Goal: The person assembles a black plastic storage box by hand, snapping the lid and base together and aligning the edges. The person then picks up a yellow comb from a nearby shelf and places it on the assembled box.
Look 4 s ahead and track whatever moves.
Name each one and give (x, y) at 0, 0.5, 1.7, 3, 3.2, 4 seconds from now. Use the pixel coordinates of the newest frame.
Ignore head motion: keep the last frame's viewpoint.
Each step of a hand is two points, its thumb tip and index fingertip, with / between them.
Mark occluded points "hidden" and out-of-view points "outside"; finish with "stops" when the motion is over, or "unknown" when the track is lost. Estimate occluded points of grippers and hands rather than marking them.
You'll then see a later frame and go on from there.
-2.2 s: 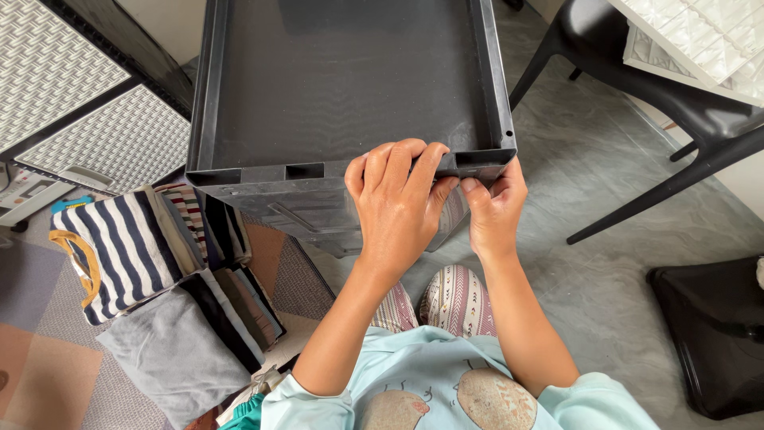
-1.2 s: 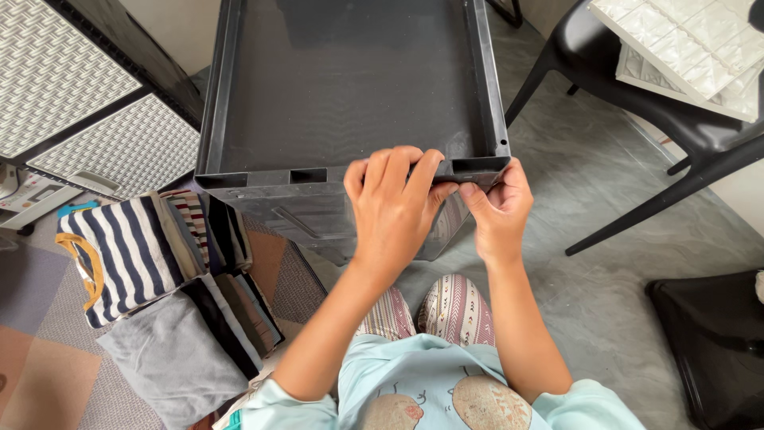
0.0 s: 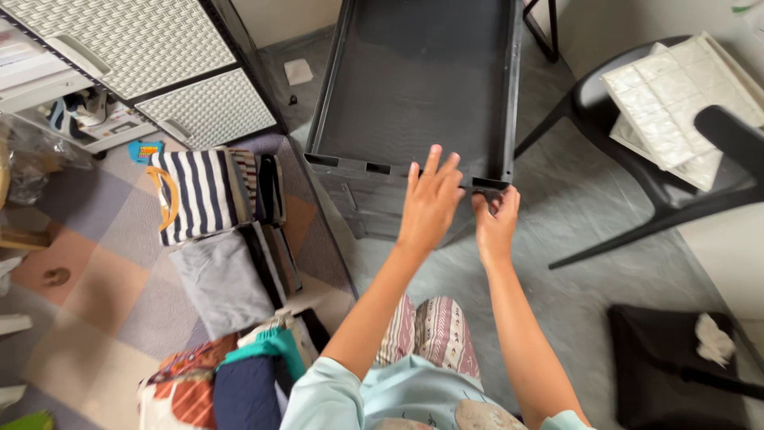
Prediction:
left hand: (462, 189)/(457, 173) (394, 236)/(350, 145) outside outside outside outside
right hand: (476, 192)/(491, 179) (470, 241)/(486, 200) outside outside outside outside

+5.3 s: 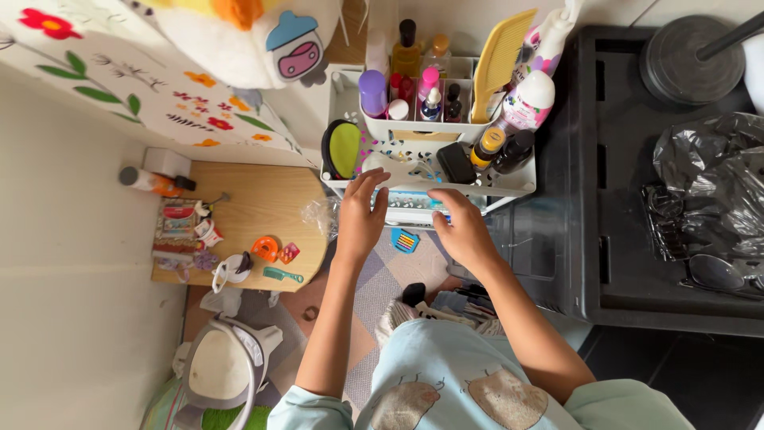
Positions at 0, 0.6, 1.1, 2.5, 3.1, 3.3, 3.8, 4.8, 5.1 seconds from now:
yellow comb: (497, 69) (497, 69) (440, 90) (446, 222) (535, 276) (615, 324) outside outside outside
left hand: (385, 190)/(387, 175) (412, 158)/(414, 138) (425, 114)/(417, 103) (351, 167)/(309, 143) (375, 198)/(354, 191) (394, 209)/(371, 201) (581, 260)/(566, 250) (589, 367)/(583, 347) outside/(592, 410)
right hand: (435, 213)/(432, 193) (455, 131)/(482, 92) (458, 140)/(462, 105) (496, 202)/(494, 183) (540, 186)/(549, 146) (573, 207)/(579, 167) outside (708, 321)/(707, 307) (694, 425)/(695, 407)

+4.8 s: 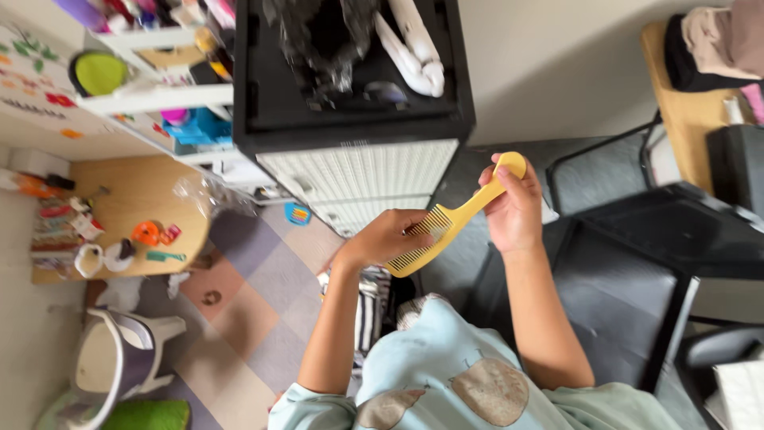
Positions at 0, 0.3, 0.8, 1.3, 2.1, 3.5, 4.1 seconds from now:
yellow comb: (456, 220) (457, 293) outside outside outside outside outside
left hand: (432, 241)/(432, 231) (443, 297)/(442, 278) outside/(483, 423) outside outside outside outside
right hand: (501, 171)/(500, 160) (506, 258)/(506, 245) outside outside outside outside outside

